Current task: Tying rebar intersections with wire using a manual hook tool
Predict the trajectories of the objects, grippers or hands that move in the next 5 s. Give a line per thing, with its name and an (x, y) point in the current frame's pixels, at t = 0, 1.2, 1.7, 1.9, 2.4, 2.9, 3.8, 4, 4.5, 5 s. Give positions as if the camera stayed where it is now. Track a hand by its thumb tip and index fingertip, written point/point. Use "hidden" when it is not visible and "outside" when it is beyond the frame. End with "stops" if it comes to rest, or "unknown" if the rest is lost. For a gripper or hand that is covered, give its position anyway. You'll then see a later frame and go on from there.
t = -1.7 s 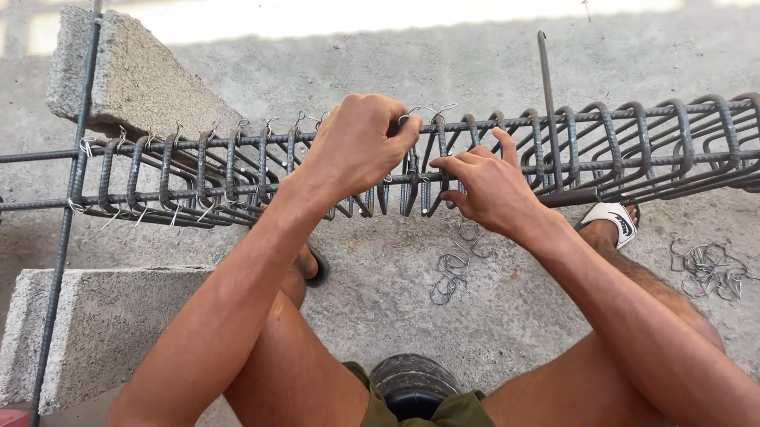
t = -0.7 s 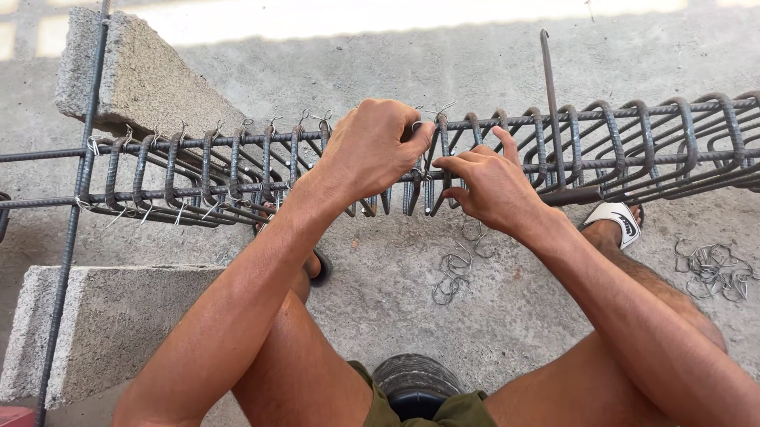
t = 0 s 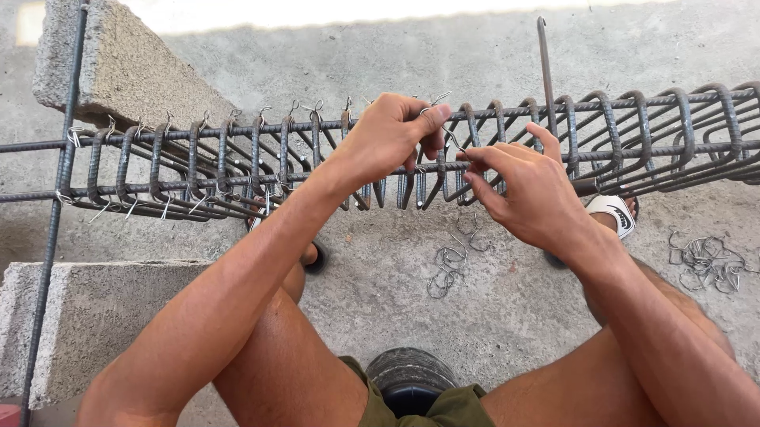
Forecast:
short piece of tie wire: (451, 140) (483, 209) (472, 203) (459, 200) (453, 193) (453, 193) (452, 190) (452, 187) (455, 186) hidden
left hand: (445, 112)/(441, 149) (437, 181)/(425, 174) (418, 162)/(416, 167) (428, 148)/(425, 155) (426, 141)/(429, 141) (421, 139)/(429, 134) (425, 144)/(420, 137) (421, 145)/(419, 140) (421, 146)/(425, 145) (443, 166)/(434, 162)
right hand: (470, 173)/(462, 156) (511, 235)/(509, 234) (479, 221)/(479, 218) (463, 215)/(463, 209) (456, 208)/(456, 198) (460, 207)/(456, 201) (459, 195)/(455, 209) (460, 193)/(455, 212) (459, 193)/(457, 214) (460, 173)/(461, 199)

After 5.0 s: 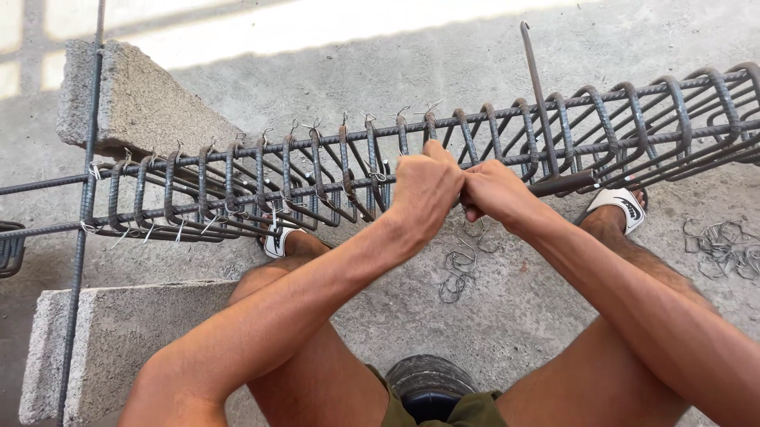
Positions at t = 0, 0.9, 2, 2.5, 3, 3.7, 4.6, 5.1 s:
T-handled metal hook tool: (543, 113) (543, 113) (543, 113) (543, 113) (543, 113) (532, 110) (521, 167) (451, 282)
left hand: (434, 171)/(425, 168) (453, 180)/(430, 154) (424, 161)/(424, 162) (425, 159)/(430, 161) (426, 159)/(427, 160) (425, 162)/(429, 168) (425, 169)/(436, 159) (435, 173)/(440, 159)
right hand: (450, 177)/(452, 201) (465, 142)/(468, 183) (542, 141)/(563, 132) (539, 150)/(560, 134) (539, 155)/(560, 138) (540, 160)/(561, 142) (577, 200)/(538, 173) (523, 335)/(479, 303)

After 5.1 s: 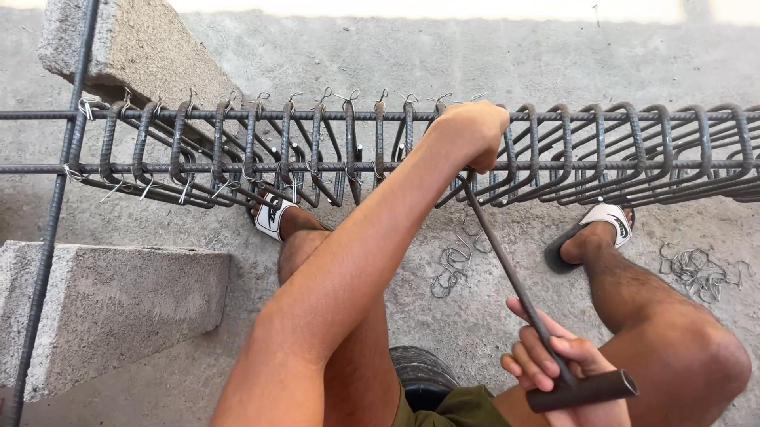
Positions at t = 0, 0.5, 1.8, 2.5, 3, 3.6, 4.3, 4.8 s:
T-handled metal hook tool: (515, 282) (521, 281) (488, 275) (499, 272) (502, 275) (586, 260) (498, 172) (502, 175)
left hand: (474, 172)/(479, 159) (473, 171)/(478, 158) (474, 173)/(480, 160) (462, 159)/(465, 159) (466, 161)/(464, 166) (469, 155)/(464, 159) (465, 162)/(457, 162) (460, 162)/(458, 163)
right hand: (559, 341)/(511, 305) (561, 331)/(518, 299) (502, 340)/(481, 322) (520, 329)/(496, 306) (529, 329)/(496, 307) (605, 298)/(579, 282) (505, 224)/(495, 194) (503, 226)/(491, 200)

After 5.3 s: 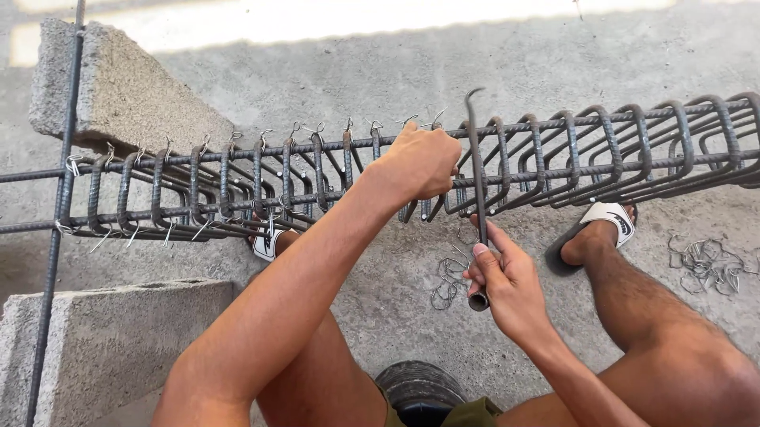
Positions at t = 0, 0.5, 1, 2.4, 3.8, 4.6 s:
T-handled metal hook tool: (480, 193) (484, 197) (475, 205) (517, 213) (542, 264) (495, 301)
left hand: (446, 176)/(440, 175) (445, 174)/(436, 174) (446, 180)/(426, 184) (448, 162)/(425, 177) (455, 178)/(433, 170) (455, 184)/(447, 178)
right hand: (482, 250)/(470, 221) (482, 252)/(469, 224) (473, 260)/(462, 230) (546, 269)/(534, 237) (592, 305)/(565, 286) (512, 351)/(500, 345)

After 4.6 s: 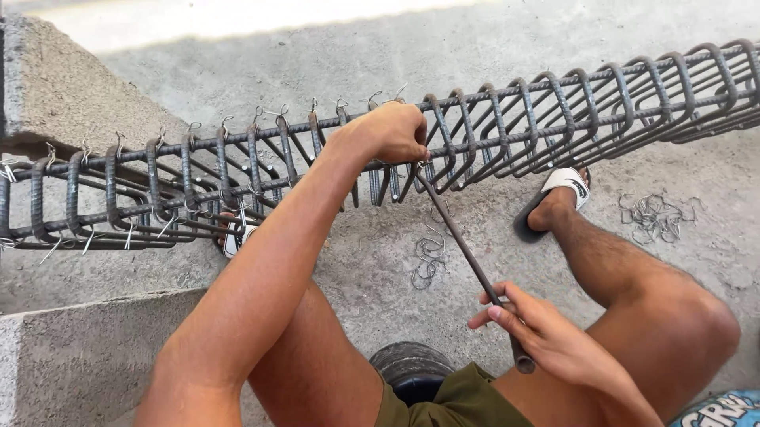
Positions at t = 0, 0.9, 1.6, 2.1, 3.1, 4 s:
T-handled metal hook tool: (473, 264) (468, 247) (467, 245) (467, 244) (471, 242) (484, 238)
short piece of tie wire: (422, 164) (406, 161) (405, 162) (406, 162) (414, 155) (418, 159)
right hand: (494, 308)/(482, 306) (495, 290)/(486, 285) (496, 289)/(491, 279) (494, 289)/(492, 276) (496, 299)/(497, 278) (516, 280)/(520, 262)

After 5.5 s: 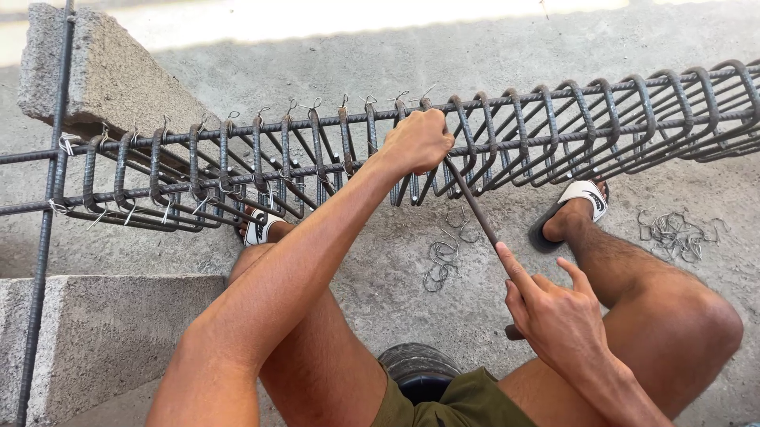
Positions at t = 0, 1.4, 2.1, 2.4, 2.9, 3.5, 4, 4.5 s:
T-handled metal hook tool: (492, 240) (476, 249) (475, 247) (480, 248) (491, 250) (519, 238) (522, 233) (508, 230)
left hand: (442, 136)/(437, 150) (432, 133)/(427, 138) (426, 134)/(431, 144) (435, 139)/(433, 150) (428, 146)/(429, 148) (431, 143)/(429, 145) (428, 147)/(431, 152) (432, 140)/(424, 141)
right hand: (514, 288)/(507, 244) (489, 293)/(484, 252) (483, 298)/(482, 252) (490, 306)/(490, 261) (506, 298)/(496, 257) (538, 279)/(516, 238) (551, 272)/(526, 238) (540, 278)/(520, 234)

